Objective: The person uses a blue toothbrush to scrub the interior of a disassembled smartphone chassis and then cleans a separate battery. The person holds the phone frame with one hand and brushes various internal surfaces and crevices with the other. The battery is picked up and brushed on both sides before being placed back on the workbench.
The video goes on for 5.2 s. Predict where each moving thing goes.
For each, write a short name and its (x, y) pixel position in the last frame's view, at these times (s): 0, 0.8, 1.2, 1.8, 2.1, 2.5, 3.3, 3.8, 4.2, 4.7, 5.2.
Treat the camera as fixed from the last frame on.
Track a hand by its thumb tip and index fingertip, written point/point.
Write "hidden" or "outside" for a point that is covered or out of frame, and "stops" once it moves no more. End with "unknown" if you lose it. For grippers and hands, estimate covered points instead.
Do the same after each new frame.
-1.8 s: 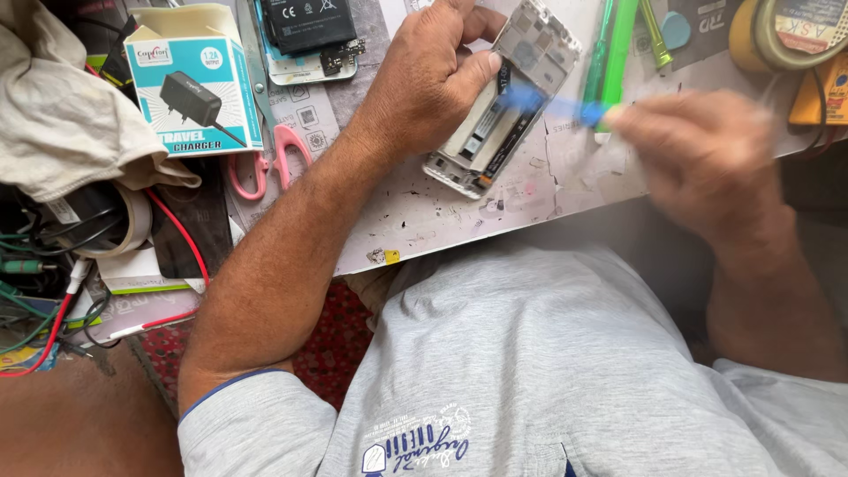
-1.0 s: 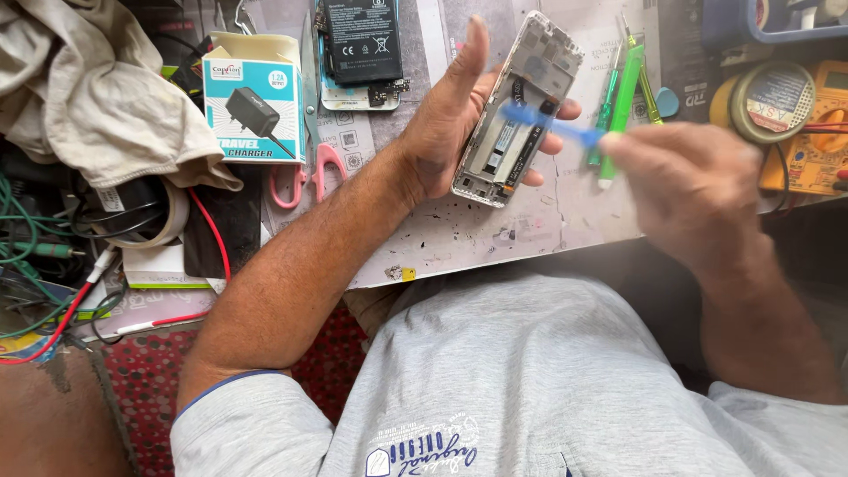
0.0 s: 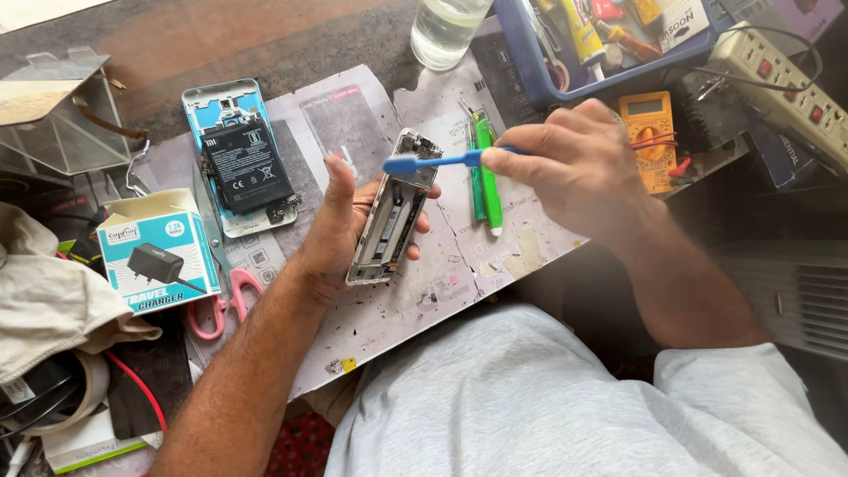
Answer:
blue toothbrush: (473, 158) (471, 161) (489, 148) (484, 149) (483, 155) (490, 147) (450, 210) (446, 224) (415, 270) (410, 278) (420, 268)
left hand: (322, 164)/(431, 190) (402, 214)/(430, 186) (401, 218)/(431, 180) (400, 217)/(426, 173) (399, 216)/(430, 180) (381, 188)/(425, 169) (334, 165)/(415, 166) (361, 170)/(411, 174) (368, 166)/(416, 177) (362, 168)/(414, 178) (352, 167)/(409, 176)
right hand: (487, 181)/(470, 178) (515, 152)/(495, 152) (524, 144)/(505, 144) (518, 154)/(500, 152) (523, 158)/(508, 152) (513, 161)/(502, 159) (473, 209)/(458, 215) (467, 238)/(450, 241) (451, 261)/(438, 266) (431, 277)/(419, 282) (463, 267)/(441, 272)

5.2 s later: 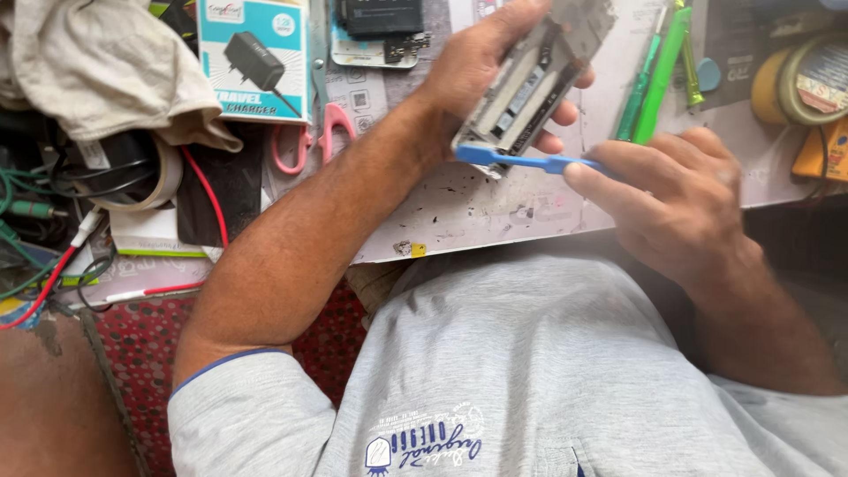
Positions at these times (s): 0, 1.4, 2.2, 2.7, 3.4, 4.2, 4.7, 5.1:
blue toothbrush: (555, 164) (576, 131) (599, 119) (580, 153) (579, 165) (579, 178) (544, 178) (537, 182)
left hand: outside/(583, 42) outside/(595, 30) outside/(604, 23) outside/(604, 24) outside/(585, 38) stops
right hand: (607, 181)/(586, 177) (634, 125)/(616, 128) (626, 160)/(608, 137) (636, 183)/(604, 164) (630, 183)/(609, 179) (606, 179)/(583, 174) (580, 191)/(568, 182) (599, 198)/(576, 191)

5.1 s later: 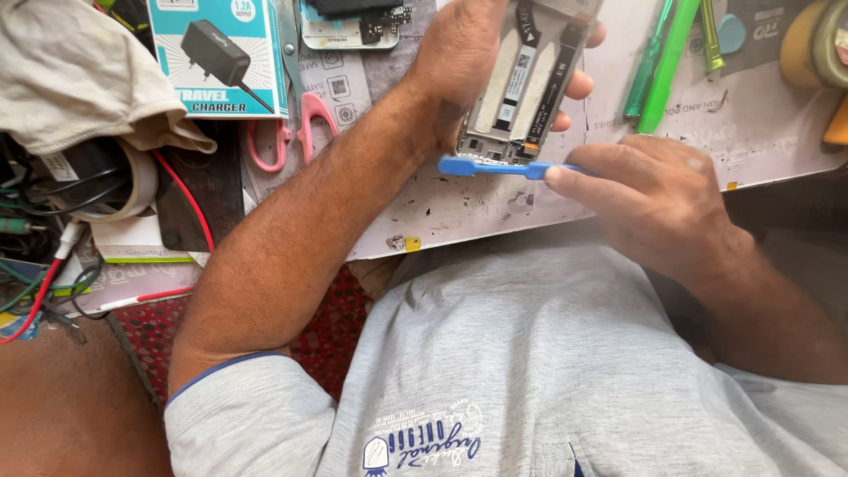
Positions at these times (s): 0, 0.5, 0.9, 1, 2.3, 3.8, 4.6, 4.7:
blue toothbrush: (537, 171) (558, 158) (553, 158) (584, 164) (625, 169) (616, 141) (654, 142) (695, 113)
white and silver smartphone chassis: (527, 69) (534, 67) (527, 70) (529, 63) (526, 67) (541, 73) (544, 83) (540, 91)
left hand: outside/(579, 14) outside/(582, 17) outside/(583, 18) outside/(580, 12) outside/(580, 8) outside/(594, 13) outside/(593, 50) (574, 33)/(580, 65)
right hand: (604, 185)/(578, 180) (612, 164)/(588, 165) (610, 165)/(590, 164) (622, 167)/(601, 165) (672, 182)/(659, 177) (659, 150)/(639, 147) (725, 140)/(684, 147) (748, 119)/(717, 125)

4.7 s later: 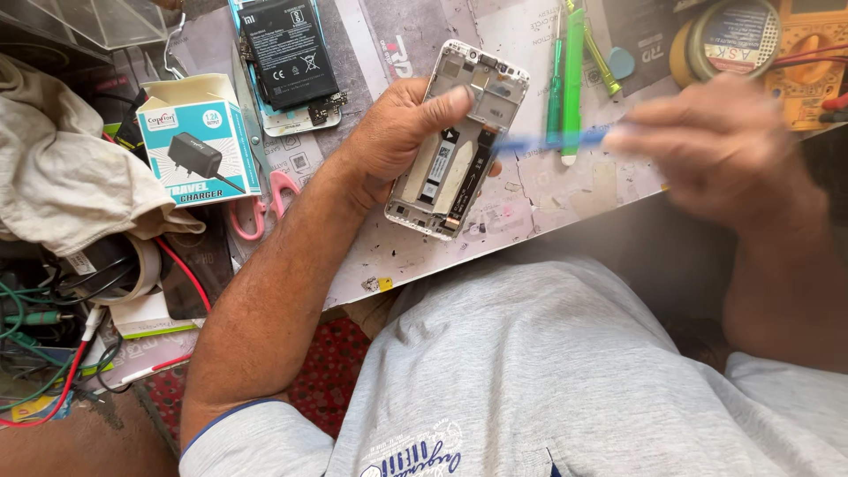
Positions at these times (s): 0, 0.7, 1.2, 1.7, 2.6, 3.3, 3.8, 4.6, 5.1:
blue toothbrush: (594, 136) (578, 149) (590, 128) (610, 33) (564, 49) outside outside (594, 75) (497, 143)
white and silver smartphone chassis: (457, 140) (453, 143) (446, 97) (505, 119) (476, 150) (496, 96) (485, 60) (458, 97) (467, 129)
left hand: (464, 96)/(492, 113) (468, 148)/(483, 111) (453, 97)/(446, 53) (436, 80)/(412, 18) (474, 126)/(486, 84) (482, 115)/(457, 126) (489, 91)/(487, 79) (416, 139)/(429, 68) (456, 188)/(463, 141)
right hand: (639, 134)/(612, 144) (623, 148)/(602, 150) (543, 187)/(569, 124) (572, 125)/(580, 84) (529, 112)/(541, 81) (584, 75)/(609, 59) (563, 82)/(594, 53) (551, 141)/(574, 131) (493, 175)/(507, 149)

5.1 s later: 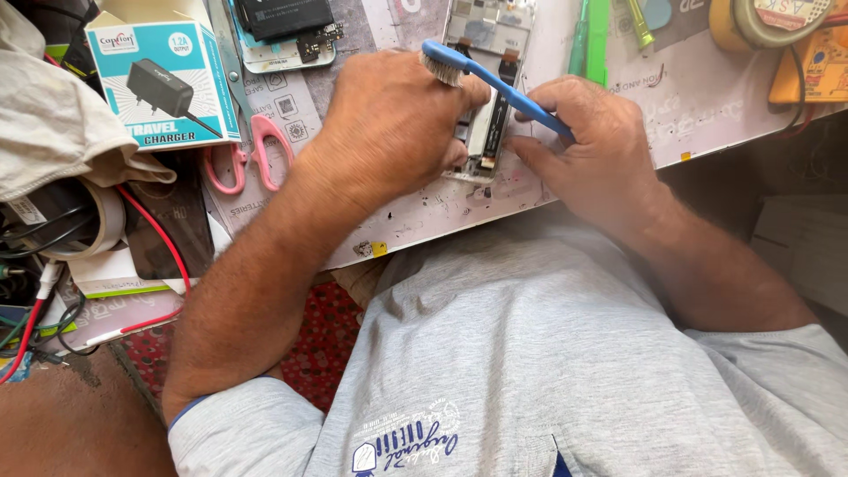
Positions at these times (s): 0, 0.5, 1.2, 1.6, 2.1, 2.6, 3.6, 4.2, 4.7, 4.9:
blue toothbrush: (517, 101) (482, 120) (483, 90) (580, 58) (644, 86) (584, 72) (573, 65) (568, 77) (572, 78) (565, 84)
white and silver smartphone chassis: (485, 82) (449, 65) (438, 45) (439, 32) (441, 44) stops
left hand: (467, 150)/(479, 97) (454, 134)/(445, 91) (477, 126)/(472, 113) (486, 123)/(482, 108) (485, 116)/(484, 103) (482, 115)/(484, 107) (482, 115)/(473, 117) (484, 119)/(485, 110) stops
right hand: (509, 137)/(528, 108) (487, 147)/(499, 116) (488, 110)/(503, 91) (593, 93)/(599, 71) (663, 77)/(667, 66) (626, 36)/(596, 44) (626, 42)/(597, 50) (627, 70)/(594, 51) (636, 51)/(593, 52) (629, 62)/(600, 52)

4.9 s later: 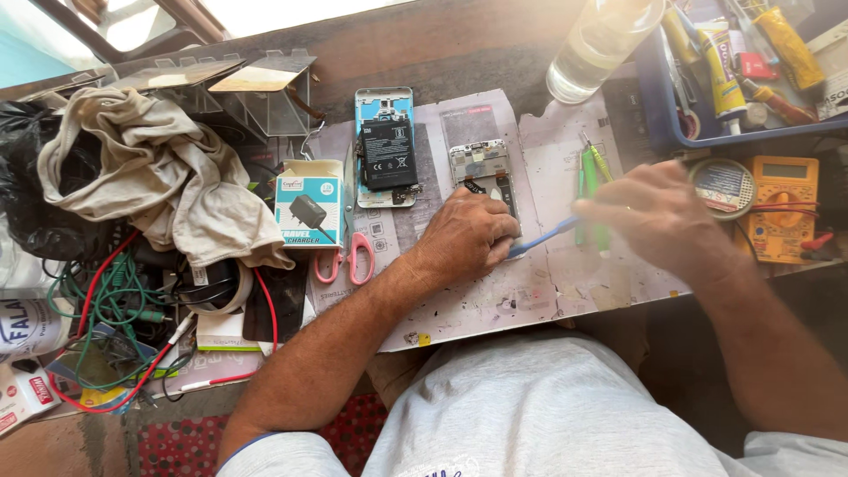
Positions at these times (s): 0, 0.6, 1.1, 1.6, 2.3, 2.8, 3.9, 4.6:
blue toothbrush: (566, 224) (594, 211) (558, 223) (562, 218) (567, 219) (599, 204) (557, 222) (561, 219)
right hand: (609, 214)/(587, 206) (617, 202)/(596, 204) (592, 207)/(580, 209) (594, 202)/(581, 205) (600, 197)/(580, 201) (610, 190)/(594, 191) (596, 202)/(577, 207) (602, 203)/(579, 206)

